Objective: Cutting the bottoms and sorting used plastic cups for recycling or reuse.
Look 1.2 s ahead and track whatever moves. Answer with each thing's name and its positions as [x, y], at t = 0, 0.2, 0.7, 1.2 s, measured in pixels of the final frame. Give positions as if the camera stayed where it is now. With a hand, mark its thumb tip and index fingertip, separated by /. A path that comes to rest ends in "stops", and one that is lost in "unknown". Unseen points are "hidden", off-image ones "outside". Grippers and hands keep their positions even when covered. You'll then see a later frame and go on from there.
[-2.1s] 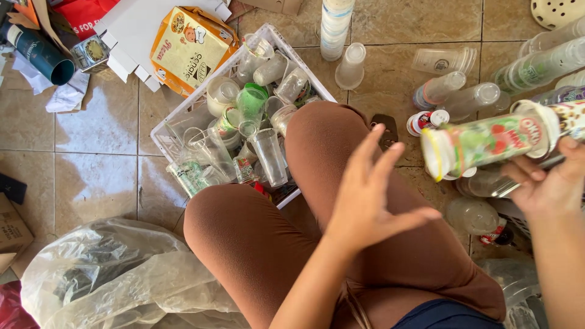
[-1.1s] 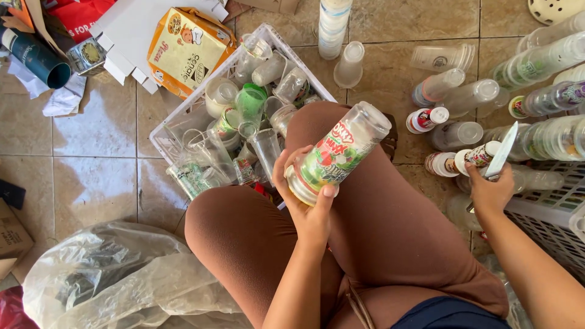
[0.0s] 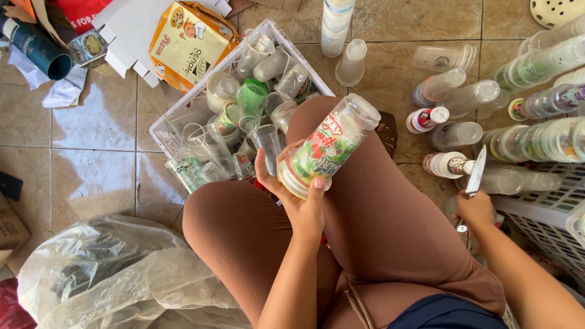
kitchen knife: [474, 178] [499, 170] [515, 152] [524, 121]
stack of strawberry-print plastic cups: [329, 146] [328, 145] [328, 147] [344, 155]
left hand: [322, 177]/[261, 151] [321, 177]/[261, 150] [321, 176]/[266, 148] [311, 181]/[290, 139]
right hand: [462, 194]/[461, 197] [476, 185]/[485, 186] [497, 151]/[497, 149] [482, 131]/[489, 130]

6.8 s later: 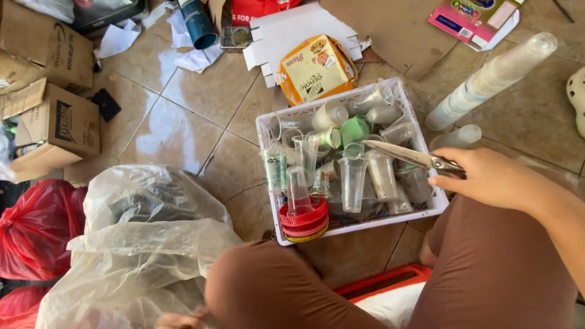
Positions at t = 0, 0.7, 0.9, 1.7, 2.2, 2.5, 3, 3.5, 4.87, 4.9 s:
kitchen knife: [416, 158] [443, 85] [433, 87] [410, 79] [416, 64] [422, 59] [400, 57] stops
printed plastic cup with green and pink rim: [322, 183] [322, 183] [322, 183] [322, 183] [322, 183] [338, 116] [398, 82] [339, 104] [347, 100] [350, 94]
left hand: [139, 327]/[146, 320] [323, 153]/[317, 150] [325, 169]/[320, 164] [342, 166]/[330, 154] [341, 154]/[327, 141] [350, 149]/[331, 154] [357, 92]/[373, 125] [348, 115]/[354, 127] [348, 136]/[340, 133] [351, 136]/[342, 130]
right hand: [440, 181]/[438, 158] [459, 108]/[467, 88] [450, 105]/[455, 90] [431, 90]/[434, 79] [439, 78]/[442, 62] [443, 74]/[448, 55] [411, 114]/[410, 93] [403, 100]/[407, 99] stops

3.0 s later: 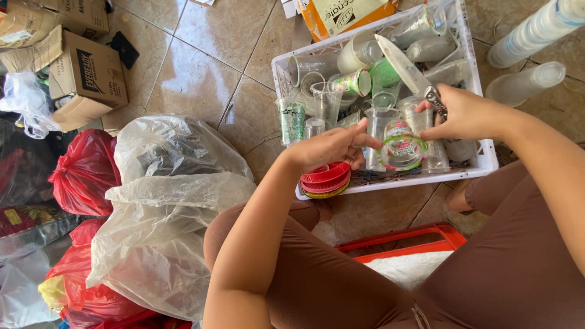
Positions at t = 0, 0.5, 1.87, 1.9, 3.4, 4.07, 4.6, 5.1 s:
kitchen knife: [413, 77] [415, 83] [410, 82] [413, 80] [420, 71] [419, 74] [428, 105] [387, 134]
printed plastic cup with green and pink rim: [400, 146] [318, 171] [344, 148] [345, 148] [337, 143] [332, 150] [302, 148] [277, 149]
left hand: [363, 122]/[382, 152] [356, 139]/[363, 149] [357, 155]/[349, 150] [360, 156]/[351, 149] [390, 177]/[374, 129] [395, 177]/[358, 123] [377, 175]/[352, 130] [342, 165]/[321, 125]
right hand: [425, 138]/[424, 115] [416, 125]/[420, 122] [418, 122]/[421, 121] [419, 121]/[421, 120] [409, 141]/[420, 122] [407, 144]/[421, 123] [427, 113]/[419, 106] [411, 139]/[416, 118]

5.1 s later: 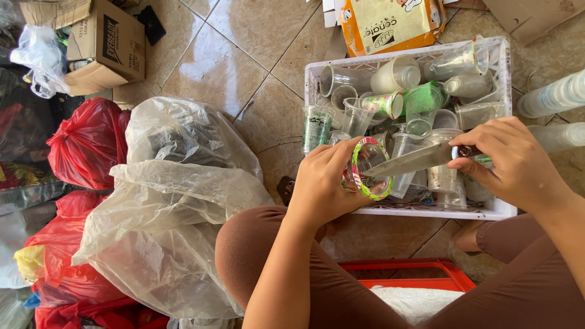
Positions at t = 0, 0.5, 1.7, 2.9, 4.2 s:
kitchen knife: [422, 159] [421, 161] [420, 170] [419, 176] [415, 174]
printed plastic cup with green and pink rim: [367, 169] [365, 172] [371, 185] [381, 191] [361, 197]
left hand: [378, 184]/[366, 140] [374, 186]/[366, 143] [379, 205]/[374, 157] [379, 220]/[384, 168] [362, 228]/[371, 191]
right hand: [448, 169]/[456, 149] [448, 170]/[456, 151] [447, 177]/[453, 154] [441, 183]/[443, 159] [446, 176]/[444, 152]

